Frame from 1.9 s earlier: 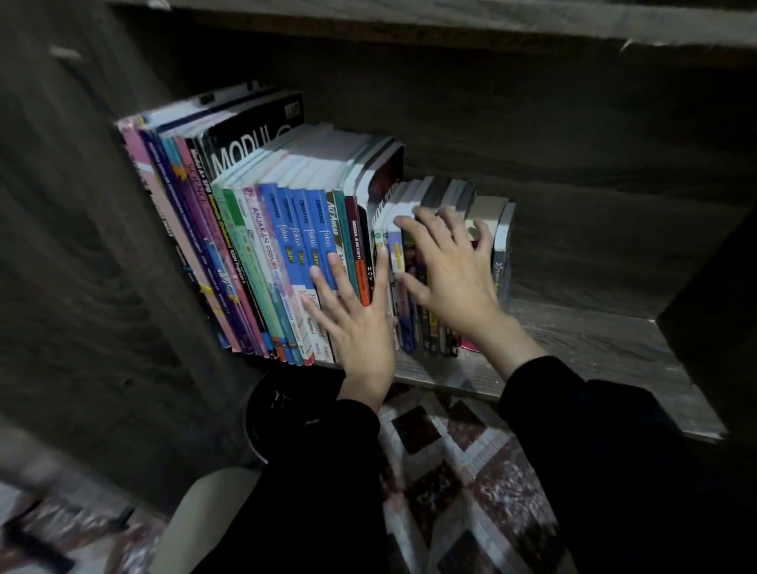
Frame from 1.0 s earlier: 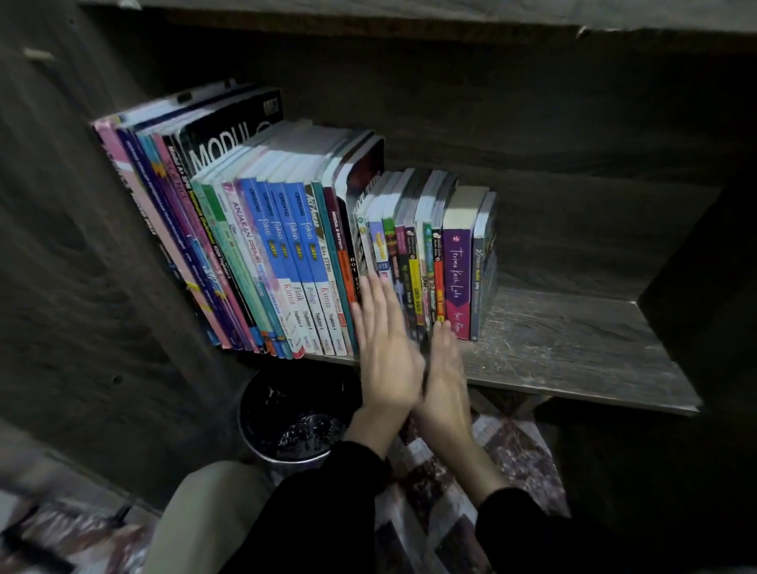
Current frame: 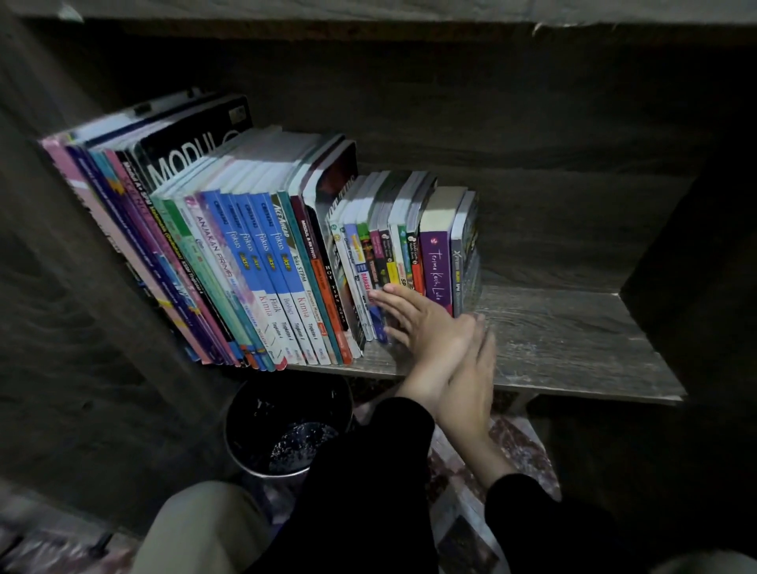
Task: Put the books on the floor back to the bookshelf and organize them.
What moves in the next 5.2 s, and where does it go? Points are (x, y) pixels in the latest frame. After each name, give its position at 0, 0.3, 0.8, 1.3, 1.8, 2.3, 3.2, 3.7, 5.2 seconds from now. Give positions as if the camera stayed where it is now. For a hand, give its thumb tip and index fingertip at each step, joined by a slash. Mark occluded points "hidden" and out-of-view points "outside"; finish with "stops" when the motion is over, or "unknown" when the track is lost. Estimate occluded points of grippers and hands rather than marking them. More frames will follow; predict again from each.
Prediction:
thin white paperback: (400, 260) (400, 260) (400, 260) (400, 260) (400, 260) (406, 258) (395, 296) (327, 303) (383, 278)
left hand: (465, 310)/(381, 288) (472, 311)/(379, 287) (380, 285)/(349, 239) (374, 267)/(368, 195) (380, 264)/(377, 191) (380, 273)/(386, 216) (392, 302)/(371, 222) (326, 284)/(331, 181) (386, 320)/(380, 331)
right hand: (432, 348)/(463, 318) (418, 341)/(439, 333) (399, 293)/(402, 243) (400, 266)/(392, 204) (408, 263)/(400, 194) (418, 268)/(402, 201) (418, 268)/(397, 199) (410, 272)/(380, 209) (413, 277)/(386, 213)

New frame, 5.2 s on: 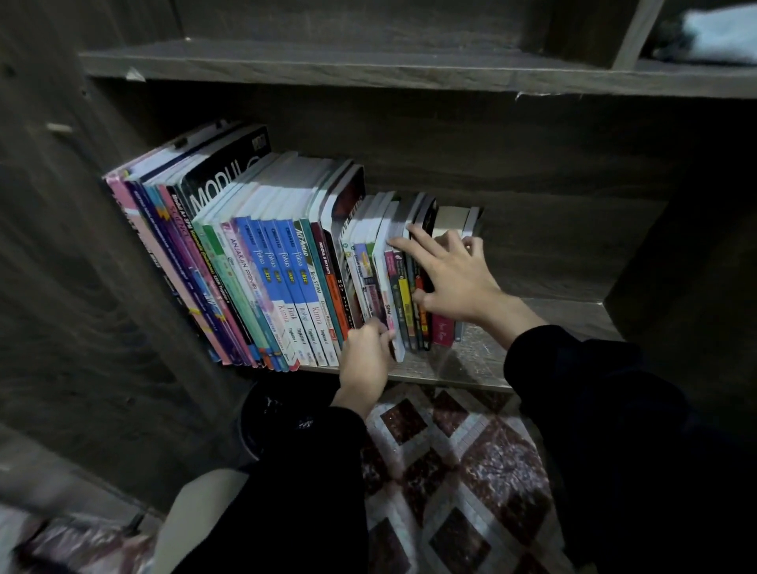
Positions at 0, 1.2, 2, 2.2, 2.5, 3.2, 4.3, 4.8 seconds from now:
thin white paperback: (388, 290) hidden hidden hidden (382, 260) hidden hidden hidden
green-spined paperback: (414, 296) (414, 296) (408, 298) (406, 298) (371, 356) (386, 314) (394, 299) (395, 291)
left hand: (390, 327)/(384, 337) (413, 282)/(408, 225) (419, 303)/(393, 243) (409, 318)/(387, 251) (369, 376)/(347, 305) (383, 299)/(386, 226) (404, 306)/(368, 222) (395, 291)/(368, 221)
right hand: (415, 290)/(391, 233) (420, 282)/(416, 225) (428, 286)/(412, 232) (429, 285)/(414, 231) (411, 292)/(388, 227) (433, 296)/(412, 235) (419, 295)/(397, 234) (420, 295)/(406, 224)

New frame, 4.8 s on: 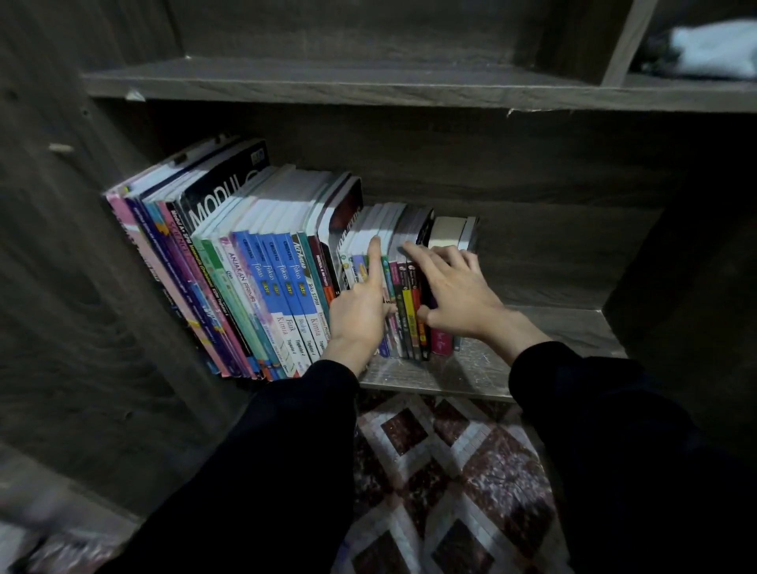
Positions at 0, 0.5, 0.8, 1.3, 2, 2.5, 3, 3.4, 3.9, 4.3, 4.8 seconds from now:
white-spined comic with pastel cover: (348, 304) (348, 304) (348, 304) (348, 304) (348, 304) (348, 304) (348, 304) (348, 304) (348, 304) (348, 285) (348, 263)
left hand: (393, 302)/(366, 232) (415, 284)/(399, 215) (423, 295)/(392, 218) (405, 299)/(385, 236) (323, 292)/(277, 222) (314, 298)/(271, 226) (311, 292)/(271, 218) (309, 293)/(271, 219) (303, 296)/(275, 221) (357, 305)/(340, 242) (359, 311)/(339, 241)
right hand: (418, 305)/(402, 236) (436, 299)/(459, 233) (434, 313)/(463, 256) (433, 287)/(445, 237) (360, 267)/(369, 225) (349, 261)/(360, 240) (347, 262)/(360, 240) (344, 259)/(362, 235) (364, 270)/(368, 224) (378, 277)/(370, 234) (382, 279)/(370, 235)

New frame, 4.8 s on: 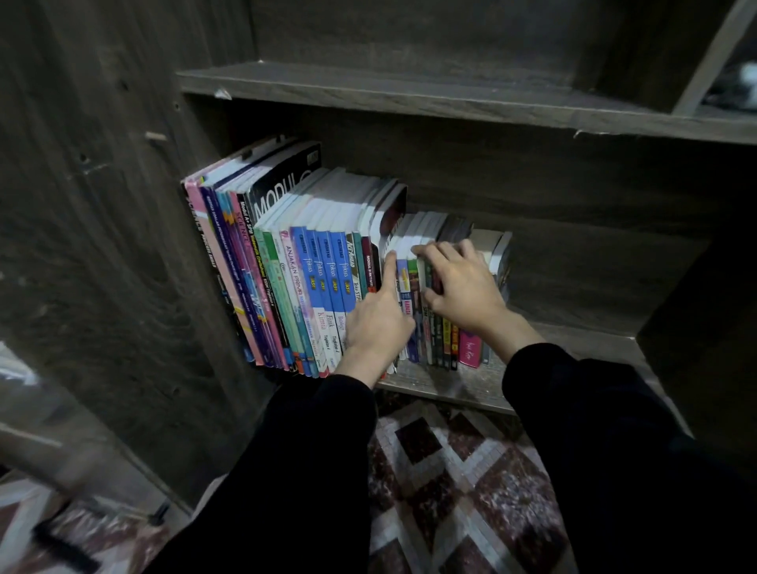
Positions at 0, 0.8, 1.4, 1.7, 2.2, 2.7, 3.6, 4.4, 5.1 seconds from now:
white-spined comic with pastel cover: (394, 266) (389, 288) (393, 340) (413, 389) (424, 379) (470, 288) (524, 315) (500, 308) (497, 302)
thick purple book: (471, 343) (471, 343) (471, 343) (471, 343) (471, 343) (471, 343) (507, 319) (519, 316) (515, 314)
grey-spined paperback: (502, 260) (502, 260) (502, 260) (502, 260) (502, 260) (502, 260) (539, 259) (538, 261) (526, 259)
left hand: (399, 313)/(386, 244) (392, 317)/(381, 290) (394, 333)/(372, 275) (409, 359)/(419, 280) (394, 329)/(409, 253) (444, 208)/(457, 152) (455, 244)/(465, 188) (468, 325)/(449, 248) (468, 339)/(434, 251)
right hand: (423, 285)/(416, 241) (424, 287)/(416, 241) (444, 283)/(426, 248) (474, 305)/(453, 251) (467, 307)/(442, 251) (482, 313)/(460, 256) (503, 319)/(481, 262) (501, 321)/(486, 260) (493, 316)/(474, 262)

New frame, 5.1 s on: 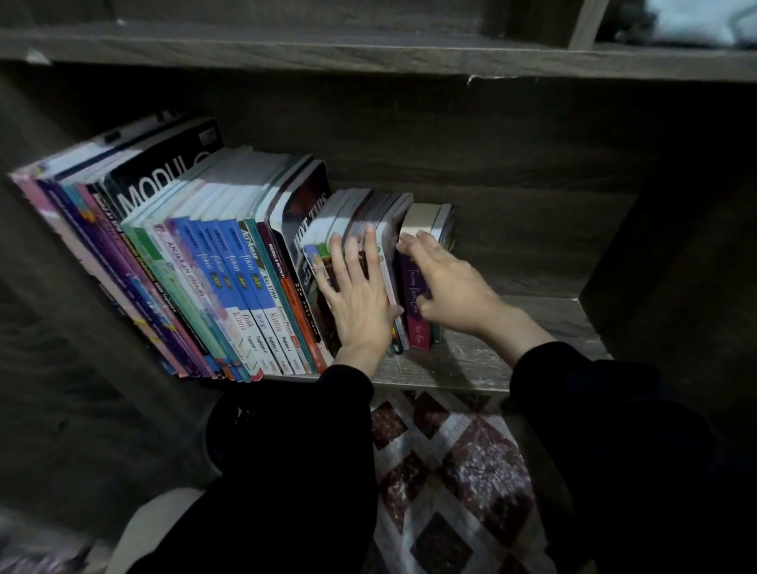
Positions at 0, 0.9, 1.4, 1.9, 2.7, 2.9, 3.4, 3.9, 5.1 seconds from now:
white-spined comic with pastel cover: (394, 284) (380, 293) stops
white-spined comic with yellow cover: hidden (303, 249) (303, 252) (316, 271) (334, 390) (348, 372) (387, 246) (401, 289) (385, 291)
thick purple book: (416, 296) (384, 325) (384, 325) (384, 325) (384, 325) (384, 325) (427, 299) (436, 295) (389, 288)
grey-spined paperback: (442, 231) (431, 232) (431, 232) (431, 232) (431, 232) (431, 232) (456, 225) (456, 224) (426, 281)
left hand: (406, 321)/(356, 231) (319, 297)/(293, 223) (315, 300)/(295, 227) (313, 306)/(305, 279) (329, 346)/(329, 263) (348, 328)/(349, 243) (387, 212)/(386, 124) (420, 290)/(385, 228) (392, 318)/(335, 267)
right hand: (423, 295)/(399, 240) (350, 293)/(316, 224) (346, 289)/(312, 223) (377, 296)/(343, 225) (400, 269)/(369, 200) (417, 288)/(392, 223) (442, 297)/(419, 237) (437, 300)/(418, 237) (434, 278)/(429, 292)

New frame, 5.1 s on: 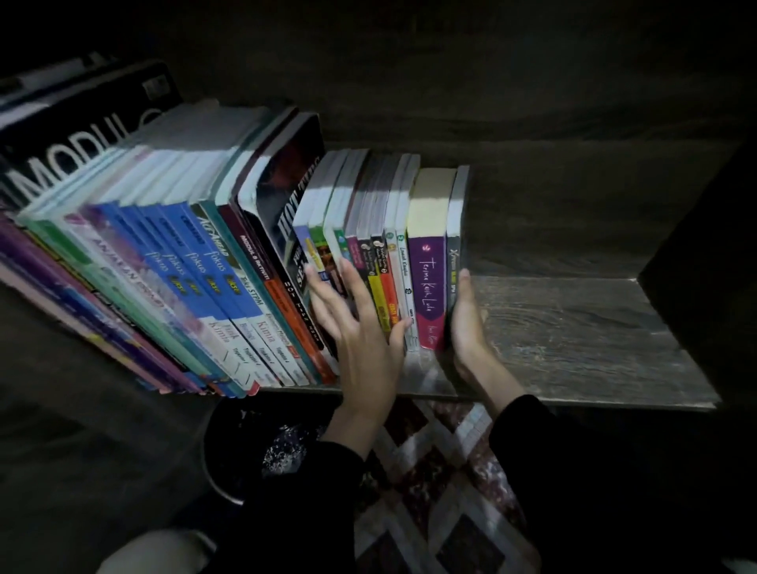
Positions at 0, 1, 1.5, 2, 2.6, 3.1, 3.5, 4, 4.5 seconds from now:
thin white paperback: (335, 246) (335, 246) (335, 246) (335, 246) (335, 246) (335, 246) (352, 261) (372, 277) (391, 292)
green-spined paperback: (344, 249) (344, 249) (344, 249) (344, 249) (344, 249) (344, 249) (361, 263) (381, 281) (400, 297)
white-spined comic with pastel cover: (399, 278) (399, 278) (399, 278) (399, 278) (399, 278) (399, 278) (399, 278) (399, 278) (439, 298)
white-spined comic with yellow cover: (408, 282) (408, 282) (408, 282) (408, 282) (408, 282) (408, 282) (408, 282) (408, 282) (447, 299)
thick purple book: (429, 284) (429, 284) (429, 284) (429, 284) (429, 284) (429, 284) (429, 284) (436, 296) (479, 299)
grey-spined paperback: (455, 254) (455, 254) (455, 254) (455, 254) (455, 254) (455, 254) (455, 254) (466, 235) (493, 218)
bunch of small colourful paperbacks: (369, 270) (369, 270) (369, 270) (369, 270) (369, 270) (369, 270) (369, 270) (382, 258) (411, 292)
left hand: (413, 315)/(339, 256) (282, 357)/(180, 329) (274, 365)/(148, 287) (198, 345)/(47, 279) (101, 287)/outside (284, 309)/(201, 173) (329, 283)/(301, 179) (381, 253)/(326, 186) (357, 250)/(380, 251)
right hand: (463, 262)/(453, 276) (353, 341)/(354, 314) (290, 365)/(254, 284) (172, 320)/(157, 212) (152, 295)/(144, 193) (329, 299)/(334, 188) (399, 277)/(445, 191) (422, 274)/(471, 196) (473, 226)/(502, 203)

